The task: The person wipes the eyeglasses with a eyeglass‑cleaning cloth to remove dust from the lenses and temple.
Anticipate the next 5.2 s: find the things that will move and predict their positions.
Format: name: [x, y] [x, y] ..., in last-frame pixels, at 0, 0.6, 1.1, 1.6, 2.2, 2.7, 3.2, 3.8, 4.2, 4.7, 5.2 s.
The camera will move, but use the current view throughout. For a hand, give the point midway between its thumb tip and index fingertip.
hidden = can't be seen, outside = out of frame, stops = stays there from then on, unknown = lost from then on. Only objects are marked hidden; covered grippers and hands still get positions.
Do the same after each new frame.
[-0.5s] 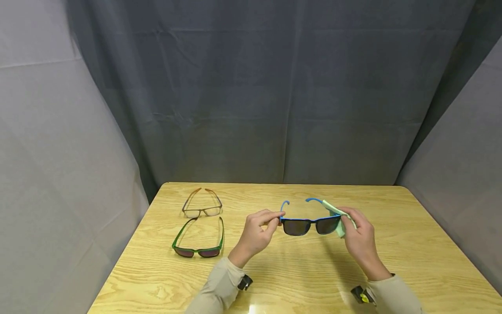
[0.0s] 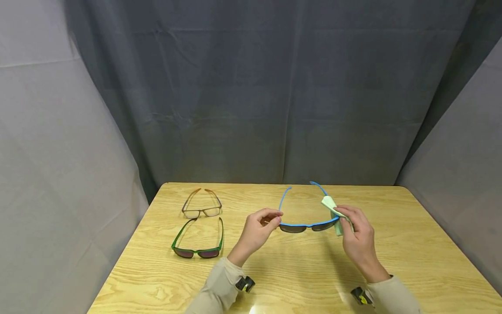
blue sunglasses with a striped temple: [309, 226] [305, 227] [300, 225] [297, 221] [299, 221] [302, 219] [301, 221] [303, 220] [305, 220] [310, 223] [306, 219]
light green cleaning cloth: [335, 211] [331, 205] [330, 211] [325, 219] [315, 223] [316, 218] [319, 218] [318, 216] [323, 214] [324, 213] [321, 216]
right hand: [344, 211] [342, 211] [340, 211] [334, 214] [321, 223] [323, 226] [325, 225] stops

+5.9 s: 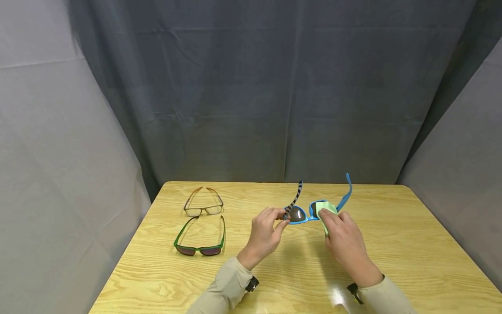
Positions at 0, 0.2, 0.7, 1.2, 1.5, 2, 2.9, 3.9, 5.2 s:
blue sunglasses with a striped temple: [308, 218] [311, 220] [311, 221] [304, 211] [305, 214] [310, 216] [311, 219] [315, 222] [315, 227]
light green cleaning cloth: [325, 211] [327, 210] [325, 210] [319, 212] [313, 210] [309, 211] [308, 214] [307, 216] [302, 219]
right hand: [331, 217] [331, 215] [330, 215] [325, 217] [323, 217] [320, 220] [318, 224] [317, 223] [309, 225]

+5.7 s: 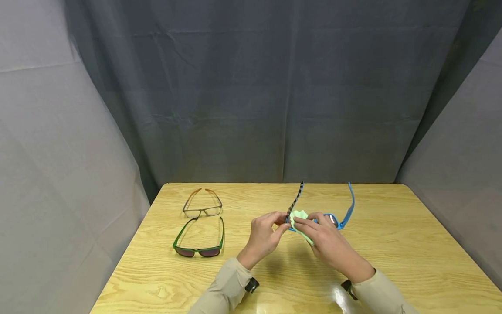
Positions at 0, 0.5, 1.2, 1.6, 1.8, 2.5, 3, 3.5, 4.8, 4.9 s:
blue sunglasses with a striped temple: [313, 227] [310, 223] [303, 221] [295, 217] [292, 217] [295, 222] [301, 226] stops
light green cleaning cloth: [299, 221] [297, 222] [302, 226] [314, 228] [325, 225] [332, 216] [333, 212] [331, 212] [327, 214] [326, 215]
left hand: [297, 219] [295, 217] [290, 214] [282, 211] [279, 211] [282, 216] [287, 219] stops
right hand: [308, 227] [308, 228] [309, 231] [319, 227] [329, 222] [341, 211] [340, 209] [341, 209] [335, 211] [334, 213]

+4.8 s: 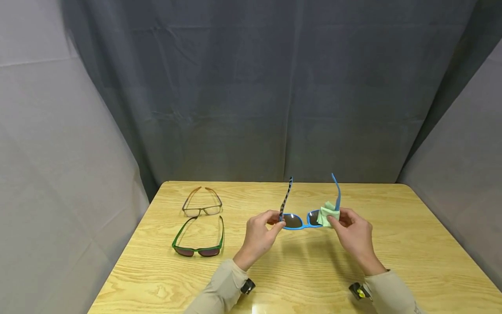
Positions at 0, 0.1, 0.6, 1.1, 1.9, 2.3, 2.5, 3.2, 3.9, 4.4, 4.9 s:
blue sunglasses with a striped temple: [305, 225] [305, 226] [304, 226] [304, 232] [305, 234] [304, 235] [304, 234] [305, 235] stops
light green cleaning cloth: [328, 215] [328, 215] [327, 215] [329, 217] [331, 214] [332, 212] [333, 211] [334, 209] [337, 208] [340, 207] [341, 205]
left hand: [291, 217] [291, 216] [292, 218] [293, 221] [293, 224] stops
right hand: [336, 212] [336, 213] [334, 213] [337, 212] [339, 210] [340, 209] [341, 208] [343, 207] [345, 205] [348, 204] [350, 202]

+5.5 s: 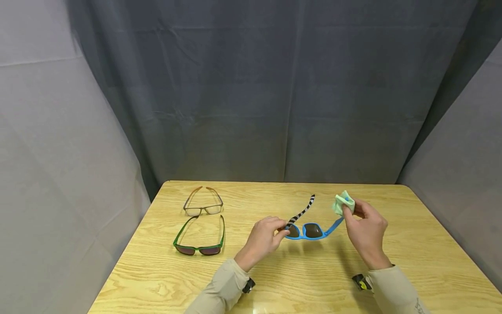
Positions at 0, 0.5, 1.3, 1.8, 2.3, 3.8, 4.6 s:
blue sunglasses with a striped temple: [301, 236] [295, 238] [282, 238] [280, 239] [280, 246] [282, 250] [282, 250]
light green cleaning cloth: [343, 202] [349, 199] [323, 210] [308, 217] [304, 218] [300, 218] [299, 219]
left hand: [296, 228] [293, 224] [289, 217] [292, 219] [295, 222] [298, 228] [298, 228]
right hand: [352, 200] [357, 198] [331, 212] [316, 219] [310, 223] [303, 223] [304, 222]

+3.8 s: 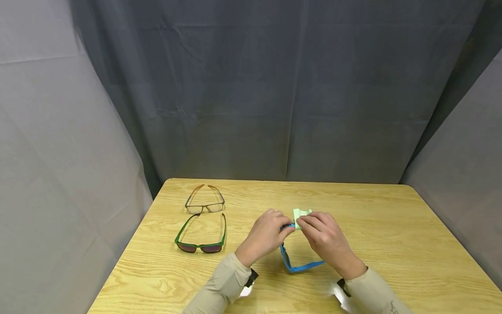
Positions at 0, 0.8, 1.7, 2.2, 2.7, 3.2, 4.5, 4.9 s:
light green cleaning cloth: [301, 217] [300, 218] [305, 218] [306, 217] [308, 216] [308, 217] [311, 215] [313, 214]
right hand: [305, 222] [305, 221] [311, 222] [312, 220] [314, 219] [314, 220] [317, 218] [319, 218]

